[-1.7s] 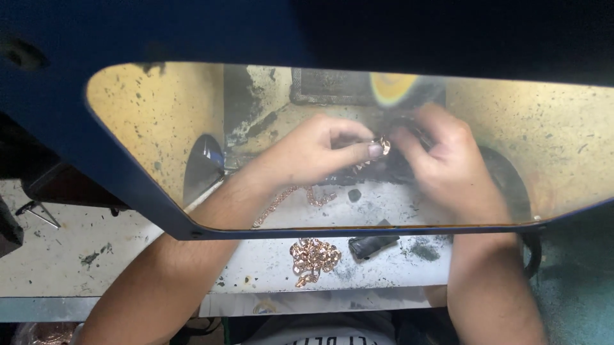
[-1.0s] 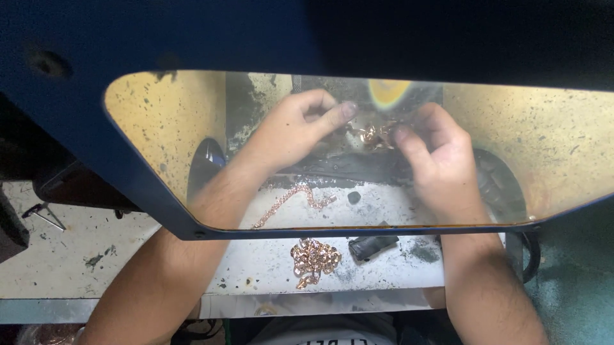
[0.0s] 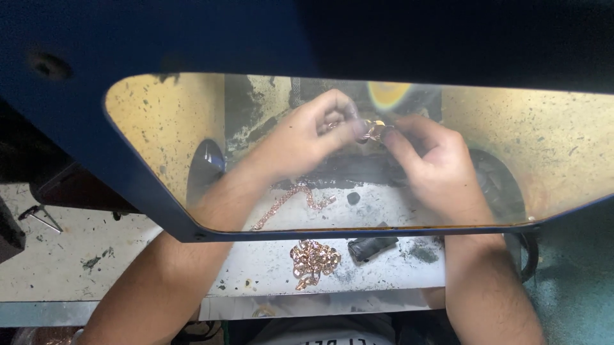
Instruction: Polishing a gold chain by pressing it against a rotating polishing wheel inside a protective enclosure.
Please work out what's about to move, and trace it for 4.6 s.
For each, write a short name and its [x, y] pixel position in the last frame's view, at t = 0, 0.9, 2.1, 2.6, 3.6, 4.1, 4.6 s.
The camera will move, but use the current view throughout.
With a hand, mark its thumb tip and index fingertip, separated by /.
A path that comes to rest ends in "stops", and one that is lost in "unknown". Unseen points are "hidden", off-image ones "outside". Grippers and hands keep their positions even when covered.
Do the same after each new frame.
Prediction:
gold link chain: [370, 129] [373, 124] [363, 110] [369, 136] [342, 114] [342, 113] [350, 120]
small green polishing compound lump: [353, 198] [353, 198] [353, 198] [353, 198] [370, 121] [381, 119] [340, 190]
left hand: [364, 128]/[361, 121] [367, 141]/[363, 126] [368, 115]/[369, 97] [356, 148]/[358, 144] [342, 120]/[349, 110] [340, 118]/[346, 107] [344, 128]/[357, 118]
right hand: [382, 133]/[382, 124] [393, 124]/[383, 133] [388, 125]/[398, 141] [397, 137]/[386, 128] [370, 130]/[390, 97] [383, 115]/[413, 112] [360, 166]/[365, 147]

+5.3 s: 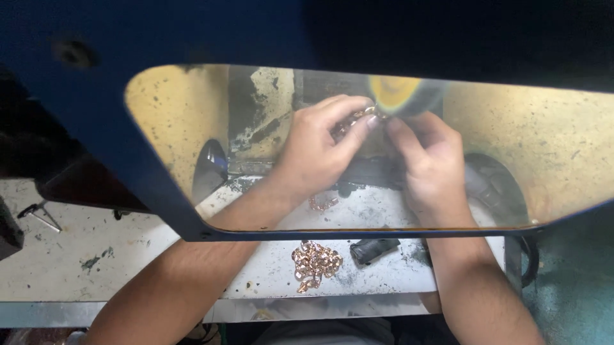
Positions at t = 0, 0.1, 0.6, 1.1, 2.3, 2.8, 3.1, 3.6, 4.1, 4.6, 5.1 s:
gold link chain: [365, 114] [362, 108] [367, 113] [365, 116] [372, 147] [373, 148] [380, 131] [372, 112] [359, 146] [372, 142] [366, 111]
left hand: [372, 116]/[379, 105] [369, 110]/[378, 101] [372, 117]/[379, 109] [377, 118]/[380, 109] [372, 150]/[376, 147] [370, 148]/[382, 144] [374, 131]/[389, 129] [373, 112]/[382, 108] [364, 151]/[376, 145] [368, 144]/[377, 135] [370, 114]/[374, 107]
right hand: [386, 116]/[386, 122] [386, 113]/[381, 111] [388, 116]/[391, 131] [397, 125]/[400, 139] [394, 154]/[413, 148] [394, 155]/[410, 137] [384, 141]/[391, 129] [387, 117]/[392, 133] [380, 153]/[382, 139] [389, 148]/[398, 135] [390, 113]/[388, 122]

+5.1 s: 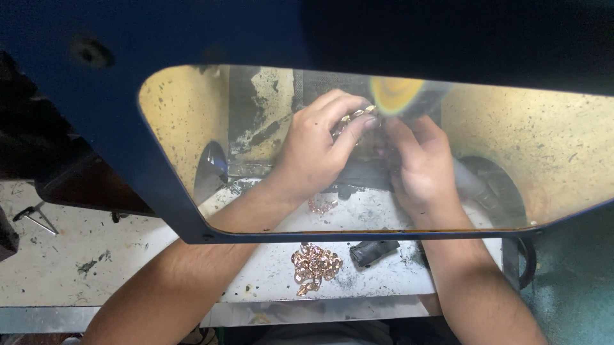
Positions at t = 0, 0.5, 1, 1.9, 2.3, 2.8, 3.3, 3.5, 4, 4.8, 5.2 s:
gold link chain: [365, 112] [379, 133] [368, 118] [375, 127] [374, 142] [366, 144] [382, 124] [377, 111] [382, 141] [375, 129] [382, 130]
left hand: [369, 115]/[374, 108] [367, 134]/[376, 125] [369, 120]/[377, 114] [370, 129]/[375, 126] [367, 138]/[371, 134] [363, 143]/[369, 140] [380, 127]/[386, 120] [374, 110]/[382, 102] [374, 140]/[381, 130] [367, 133]/[353, 131] [374, 133]/[379, 133]
right hand: [389, 115]/[386, 123] [380, 141]/[391, 130] [391, 128]/[397, 135] [381, 141]/[388, 133] [379, 152]/[383, 139] [382, 153]/[382, 132] [410, 120]/[401, 148] [405, 118]/[405, 135] [405, 135]/[392, 146] [382, 136]/[387, 127] [397, 126]/[385, 126]

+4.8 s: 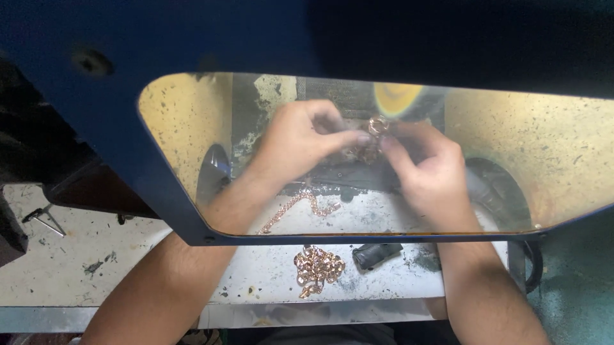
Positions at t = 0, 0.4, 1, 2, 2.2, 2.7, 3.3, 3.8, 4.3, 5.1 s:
gold link chain: [375, 131] [381, 132] [381, 121] [363, 137] [349, 120] [351, 121] [347, 115] [349, 120] [366, 137] [381, 127]
small green polishing compound lump: [346, 196] [346, 196] [346, 196] [346, 196] [346, 196] [370, 140] [385, 124] [358, 184] [343, 200] [343, 200]
left hand: [366, 135]/[353, 133] [372, 136]/[378, 135] [382, 123]/[382, 105] [357, 135]/[361, 134] [346, 121]/[353, 119] [351, 119]/[358, 118] [348, 115]/[355, 112] [346, 115]/[357, 117] [364, 131]/[373, 123] [378, 119]/[356, 109]
right hand: [382, 138]/[387, 129] [396, 128]/[385, 128] [403, 126]/[404, 145] [377, 148]/[390, 129] [359, 200]/[355, 173] [375, 145]/[376, 135] [389, 124]/[410, 112] [359, 185]/[359, 171] [370, 144]/[380, 131] [395, 123]/[388, 131]

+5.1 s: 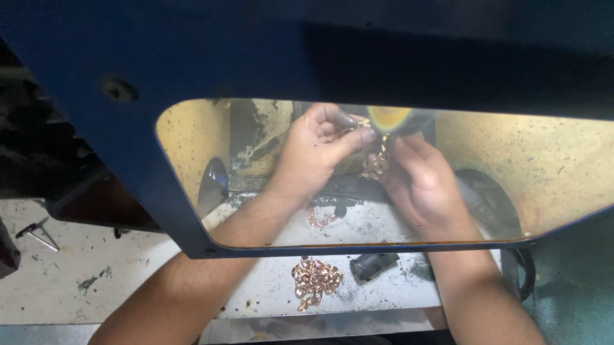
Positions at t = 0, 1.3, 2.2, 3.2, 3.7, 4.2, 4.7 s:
gold link chain: [376, 139] [366, 153] [359, 131] [357, 130] [357, 131] [358, 143] [359, 144]
left hand: [373, 131]/[352, 123] [359, 153]/[350, 134] [370, 138]/[367, 120] [368, 132]/[369, 119] [364, 134]/[365, 125] [365, 147]/[369, 137] [368, 152]/[368, 139]
right hand: [389, 135]/[383, 143] [379, 162]/[385, 151] [375, 132]/[370, 119] [379, 147]/[377, 139] [369, 137]/[366, 128] [374, 152]/[381, 141] [387, 149]/[389, 138]

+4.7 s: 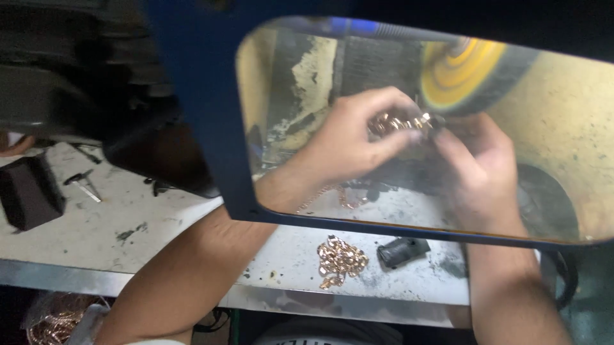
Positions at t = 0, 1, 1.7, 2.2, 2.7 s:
gold link chain: [408, 124] [428, 138] [425, 139] [412, 130] [415, 131]
left hand: [420, 132]/[421, 118] [421, 146]/[424, 129] [403, 148]/[420, 144] [407, 136]/[426, 130] [415, 134]/[428, 125]
right hand: [437, 132]/[439, 122] [437, 140]/[462, 128] [432, 136]/[456, 123] [428, 134]/[434, 123] [425, 136]/[431, 129]

